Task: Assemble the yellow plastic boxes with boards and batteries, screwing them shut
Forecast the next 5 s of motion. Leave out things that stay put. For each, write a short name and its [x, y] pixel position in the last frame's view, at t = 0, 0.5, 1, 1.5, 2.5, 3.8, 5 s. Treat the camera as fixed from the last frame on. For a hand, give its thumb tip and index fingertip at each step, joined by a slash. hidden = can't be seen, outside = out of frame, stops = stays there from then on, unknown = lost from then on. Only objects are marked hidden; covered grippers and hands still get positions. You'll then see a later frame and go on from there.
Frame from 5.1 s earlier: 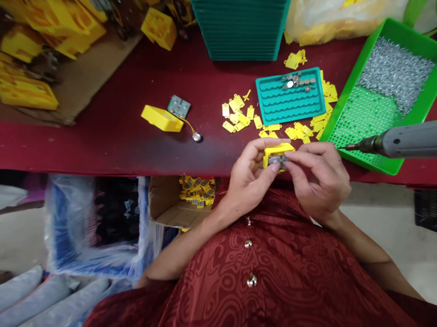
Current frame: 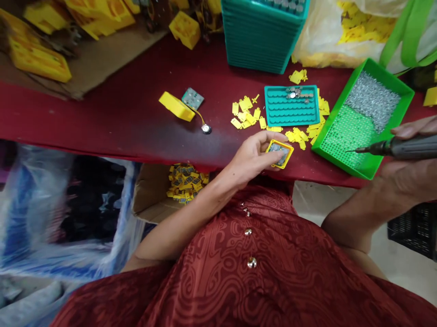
yellow plastic box: [279, 153] [250, 142] [237, 137] [242, 136] [245, 127] [248, 132] [256, 146]
small grey circuit board: [279, 154] [251, 142] [231, 133] hidden hidden hidden hidden
left hand: [287, 155]/[284, 143] [263, 135]/[256, 129] [253, 139]/[247, 121] [248, 128]/[251, 126] [246, 119]/[247, 118] [250, 124]/[251, 124] [255, 133]/[265, 135]

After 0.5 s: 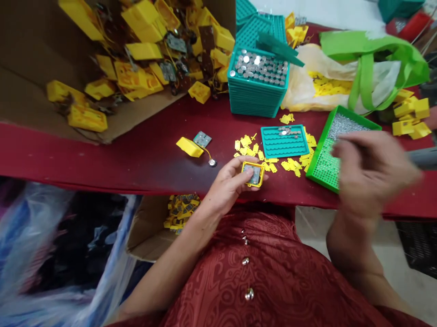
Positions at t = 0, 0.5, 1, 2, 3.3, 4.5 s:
yellow plastic box: [253, 174] [242, 171] [246, 169] [247, 160] [250, 165] [258, 176]
small grey circuit board: [253, 174] [236, 168] hidden hidden hidden hidden
left hand: [263, 170]/[256, 163] [255, 174]/[249, 157] [250, 164]/[252, 160] [248, 154]/[248, 153] [252, 158]/[252, 157] [256, 165]/[264, 167]
right hand: [333, 138]/[326, 135] [291, 132]/[284, 135] [284, 135]/[280, 139] [268, 144]/[264, 147] [256, 160]/[254, 157] [268, 160]/[258, 162]

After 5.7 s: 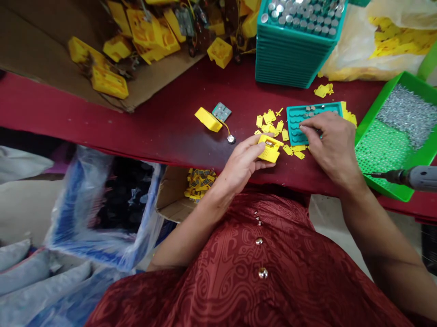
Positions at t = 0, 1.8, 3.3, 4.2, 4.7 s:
yellow plastic box: [269, 149] [287, 159] [261, 152] [270, 144] [263, 140]
left hand: [270, 141]/[274, 137] [300, 165]/[294, 149] [270, 150]/[268, 145] [275, 144]/[271, 133] [266, 139]/[264, 130]
right hand: [298, 126]/[296, 131] [285, 157]/[301, 155] [287, 150]/[287, 156] [292, 143]/[283, 141] [282, 144]/[273, 139]

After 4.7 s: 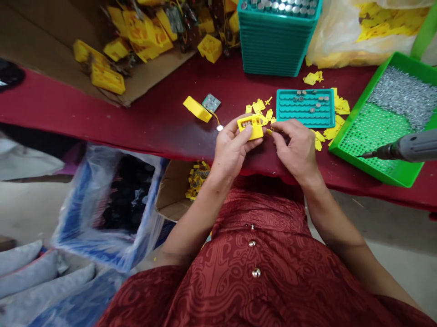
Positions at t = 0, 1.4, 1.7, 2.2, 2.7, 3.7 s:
yellow plastic box: [251, 127] [277, 139] [276, 142] [275, 152] [279, 144] [312, 146]
grey electric screwdriver: [411, 147] [411, 147] [411, 147] [411, 147] [411, 147] outside
yellow battery cover: [269, 132] [278, 136] [278, 137] [277, 146] [280, 140] [314, 143]
left hand: [254, 125]/[252, 117] [283, 141]/[280, 127] [280, 135]/[279, 133] [285, 160]/[280, 141] [291, 149]/[283, 132] [329, 150]/[312, 137]
right hand: [272, 131]/[263, 128] [280, 135]/[285, 134] [279, 133]/[288, 134] [274, 151]/[281, 145] [424, 165]/[426, 193] outside

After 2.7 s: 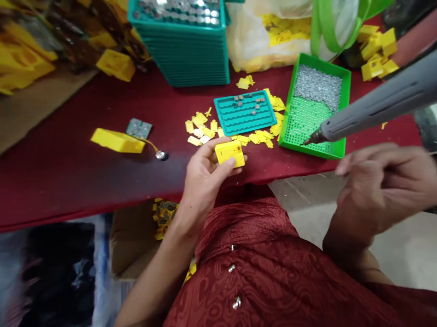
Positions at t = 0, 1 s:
yellow plastic box: [230, 154] [263, 147]
grey electric screwdriver: [379, 103] [392, 68]
yellow battery cover: [230, 151] [263, 144]
left hand: [242, 157]/[231, 141] [277, 147]/[262, 138]
right hand: [340, 147]/[350, 167] [367, 67]/[375, 53]

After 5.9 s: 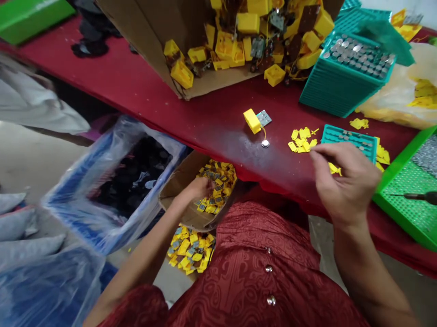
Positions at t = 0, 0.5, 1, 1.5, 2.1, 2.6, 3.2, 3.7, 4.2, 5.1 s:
yellow plastic box: [252, 121] [252, 121] [253, 145] [256, 151] [268, 152] [300, 177] [311, 180] [300, 180] [299, 182] [286, 182]
circuit board with wired buzzer: [264, 117] [264, 117] [274, 138] [277, 150] [274, 134] [307, 165] [319, 167] [324, 168] [319, 169] [303, 179]
left hand: [220, 186]/[213, 191] [250, 96]/[242, 118] [252, 152]/[256, 136] [263, 150]/[255, 142] [261, 143]/[271, 149] [308, 182]/[302, 174] [317, 191]/[310, 173] [318, 185]/[301, 170] [318, 188]/[299, 170] [308, 183]/[292, 169]
right hand: [314, 153]/[308, 157] [269, 141]/[267, 143] [286, 158]/[282, 154] [286, 139]/[282, 139] [289, 123]/[287, 121] [303, 182]/[299, 178] [308, 184]/[304, 180] [315, 190]/[308, 184] [333, 185]/[328, 177] [303, 181]/[303, 178]

